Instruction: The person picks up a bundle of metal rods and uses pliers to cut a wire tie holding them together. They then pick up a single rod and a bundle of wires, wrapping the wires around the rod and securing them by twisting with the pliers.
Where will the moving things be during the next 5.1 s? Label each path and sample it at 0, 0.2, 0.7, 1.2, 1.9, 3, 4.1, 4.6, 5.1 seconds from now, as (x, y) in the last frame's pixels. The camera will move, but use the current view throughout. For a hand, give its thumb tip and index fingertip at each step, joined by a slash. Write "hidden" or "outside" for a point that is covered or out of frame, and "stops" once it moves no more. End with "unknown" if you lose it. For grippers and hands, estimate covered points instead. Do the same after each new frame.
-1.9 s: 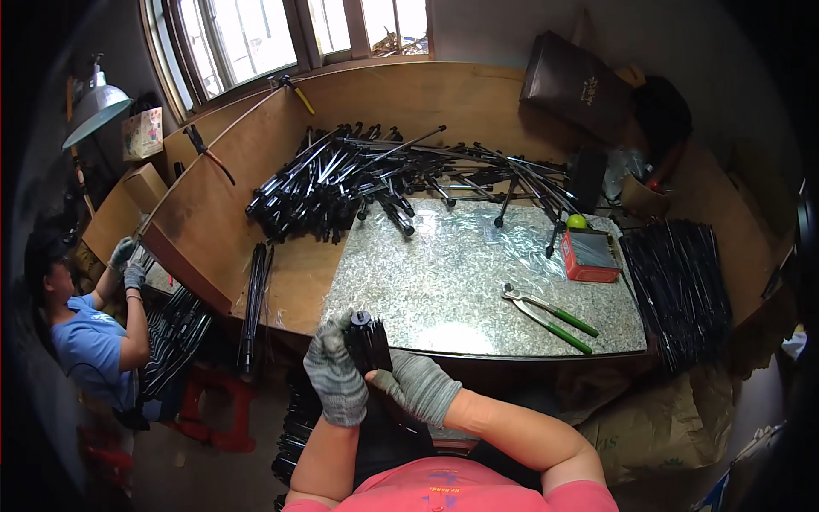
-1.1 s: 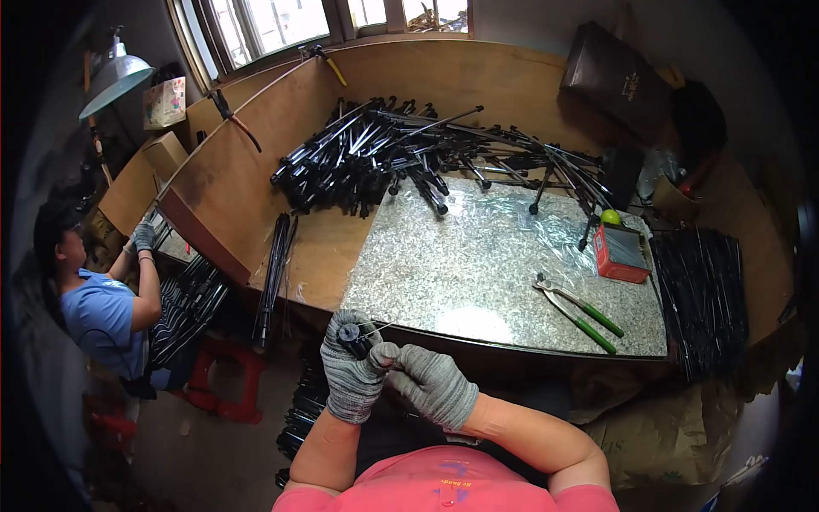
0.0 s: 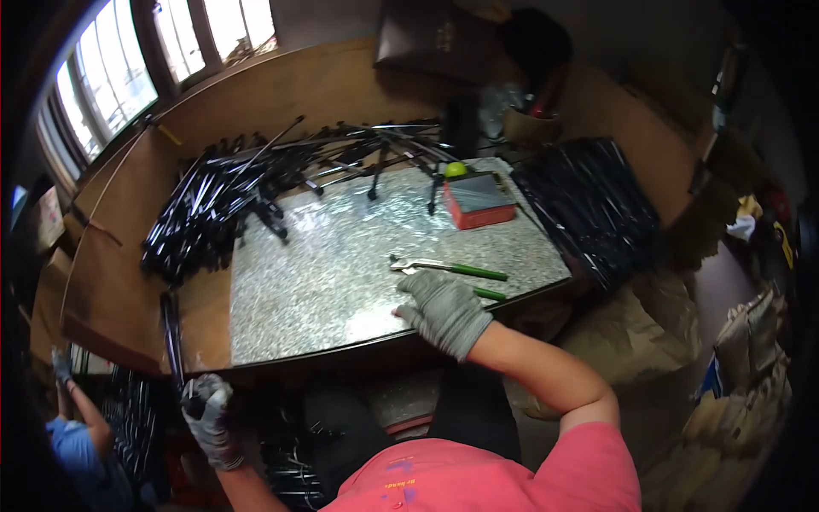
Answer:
black umbrella frame rod bundle: (195, 404) (200, 397) (281, 393) (287, 378) (292, 398) (281, 399) (232, 373) (310, 323) (280, 385)
green-handled pliers: (445, 275) (444, 274) (376, 337) (356, 335) (376, 399) (380, 376) (462, 261) stops
left hand: (229, 390)/(220, 401) (227, 384)/(226, 391) (323, 404)/(293, 371) (328, 383)/(288, 342) (333, 421)/(325, 379) (312, 424)/(304, 366) (121, 382)/(129, 379) (248, 462)/(252, 395) (278, 383)/(261, 365)
right hand: (395, 316)/(404, 294) (444, 288)/(460, 271) (410, 334)/(414, 314) (397, 313)/(390, 298) (413, 425)/(405, 411) (420, 364)/(426, 349) (415, 338)/(414, 305) (292, 325)/(298, 340) (302, 391)/(291, 350)

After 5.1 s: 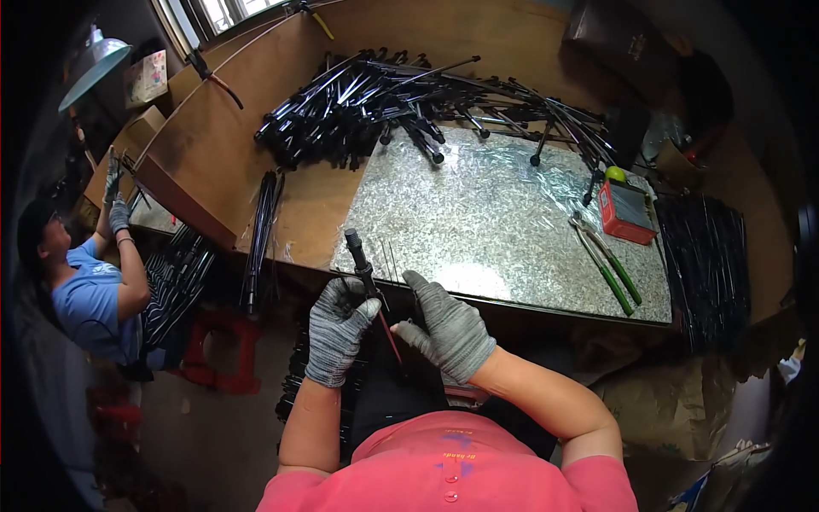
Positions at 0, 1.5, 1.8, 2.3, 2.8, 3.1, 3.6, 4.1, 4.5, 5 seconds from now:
left hand: (377, 308)/(365, 282) (374, 311)/(354, 268) (371, 308)/(349, 260) (370, 311)/(353, 271) (364, 314)/(358, 284) (368, 322)/(361, 290) (367, 328)/(352, 292) (369, 334)/(354, 298) (374, 335)/(360, 302) (368, 327)/(350, 302)
right hand: (400, 326)/(408, 280) (395, 326)/(396, 315) (391, 326)/(394, 317) (392, 320)/(397, 310) (393, 322)/(395, 311) (392, 326)/(394, 312) (390, 331)/(391, 319) (394, 332)/(390, 314) (394, 333)/(391, 311) (385, 338)/(385, 311)

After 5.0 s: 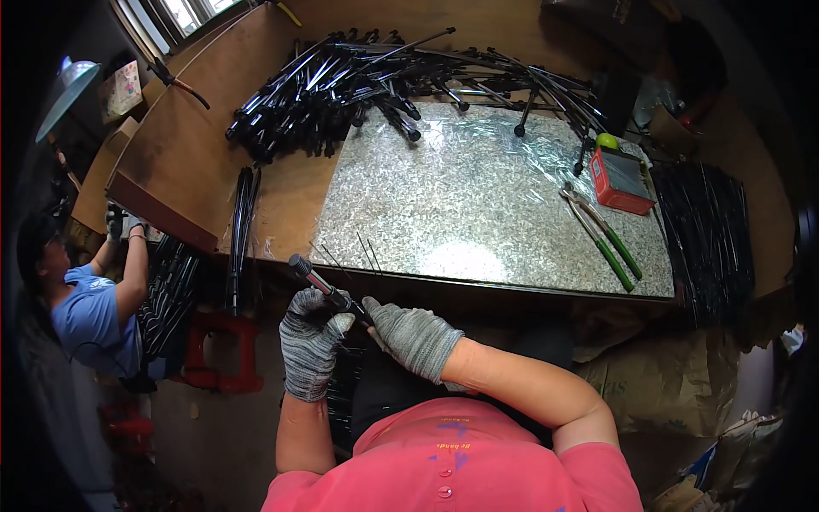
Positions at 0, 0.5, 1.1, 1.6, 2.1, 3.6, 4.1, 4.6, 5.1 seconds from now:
black umbrella frame rod bundle: (358, 312) (354, 308) (353, 304) (363, 298) (358, 297) (351, 303) (357, 310) (368, 309) (377, 306)
left hand: (350, 321)/(329, 296) (349, 320)/(335, 295) (352, 313)/(340, 296) (356, 312)/(339, 282) (359, 317)/(349, 280) (365, 319)/(361, 292) (380, 321)/(373, 302) (389, 322)/(384, 302) (398, 317)/(391, 299)
right hand: (371, 330)/(370, 301) (371, 328)/(366, 293) (370, 325)/(367, 282) (380, 318)/(367, 267) (376, 321)/(372, 305) (367, 322)/(382, 315) (370, 333)/(387, 313) (402, 323)/(398, 310) (405, 307)/(405, 298)

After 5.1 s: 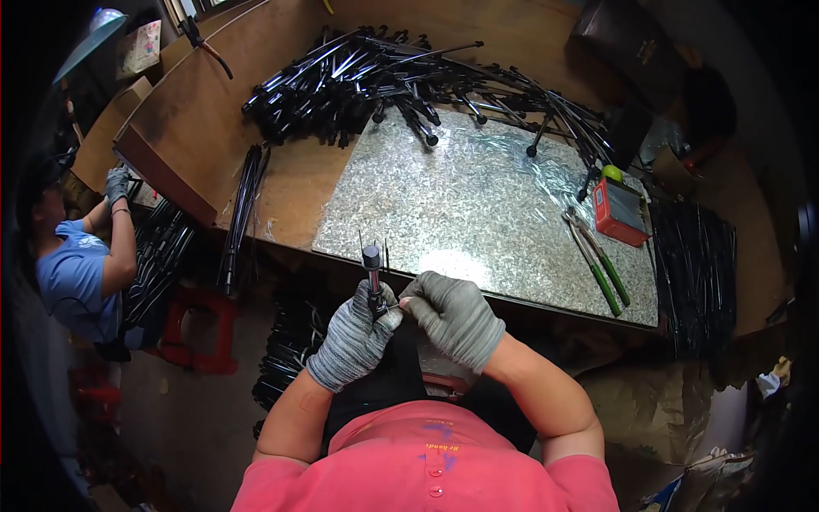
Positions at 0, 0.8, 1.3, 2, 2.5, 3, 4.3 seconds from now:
black umbrella frame rod bundle: (376, 302) (365, 295) (393, 310) (383, 307) (389, 339) (390, 338) (396, 321)
green-handled pliers: (596, 260) (601, 252) (522, 301) (460, 319) (466, 379) (454, 368) (454, 347)
left hand: (395, 315)/(391, 296) (396, 299)/(379, 301) (432, 351)/(408, 301) (423, 328)/(409, 295) (423, 376)/(420, 335) (424, 378)/(420, 328) (434, 343)/(422, 316)
right hand: (406, 306)/(406, 297) (581, 264)/(599, 258) (535, 313)/(550, 298) (493, 335)/(497, 316) (467, 414)/(467, 392) (466, 381)/(461, 389) (478, 367)/(486, 321)

